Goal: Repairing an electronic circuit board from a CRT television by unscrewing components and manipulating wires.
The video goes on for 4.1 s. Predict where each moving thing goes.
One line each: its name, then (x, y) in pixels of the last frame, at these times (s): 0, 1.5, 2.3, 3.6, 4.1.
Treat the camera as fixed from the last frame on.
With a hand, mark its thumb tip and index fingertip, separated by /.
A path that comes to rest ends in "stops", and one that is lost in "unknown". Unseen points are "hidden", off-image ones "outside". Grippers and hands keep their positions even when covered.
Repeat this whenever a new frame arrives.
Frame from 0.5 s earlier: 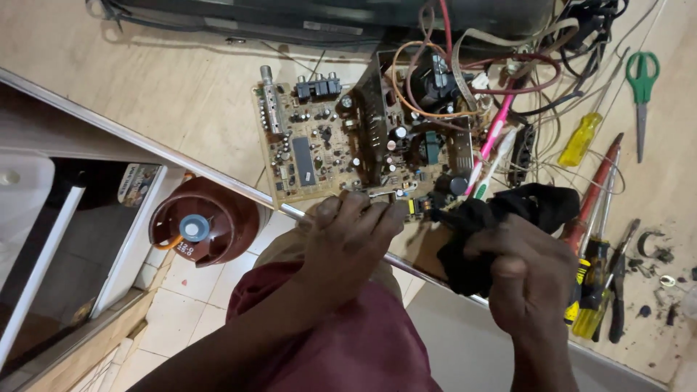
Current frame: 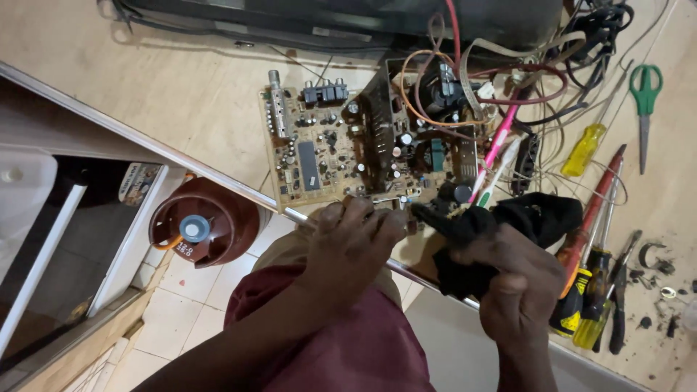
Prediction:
black cloth: (495, 240) (499, 241) (504, 233) (515, 246) (508, 242)
metal tweezers: hidden (476, 200) (490, 193) hidden (481, 235)
left hand: (399, 217)/(393, 223) (399, 215)/(390, 230) (399, 218)/(388, 230) (411, 232)/(391, 229) (411, 230)/(391, 233)
right hand: (511, 275)/(457, 262) (573, 170)/(501, 201) (574, 160)/(504, 189) (543, 235)/(500, 232) (551, 289)/(498, 264)

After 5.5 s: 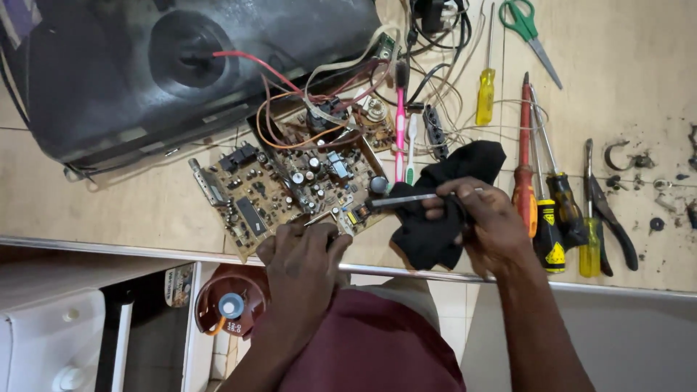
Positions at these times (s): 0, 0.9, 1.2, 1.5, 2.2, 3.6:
brown circuit board: (296, 185) (295, 181) (289, 186) (288, 185) (293, 193) (278, 184)
black cloth: (439, 212) (431, 214) (428, 217) (427, 215) (423, 213) (430, 209)
metal tweezers: (414, 198) (404, 199) (412, 196) (410, 185) (376, 166) (414, 194)
left hand: (348, 243)/(336, 236) (365, 230)/(356, 204) (363, 229)/(355, 206) (363, 231)/(356, 205) (329, 199)/(255, 135) (306, 196)/(263, 156)
right hand: (461, 185)/(444, 190) (448, 202)/(432, 197) (461, 195)/(444, 193) (462, 192)/(447, 189) (420, 160)/(404, 163) (464, 189)/(439, 191)

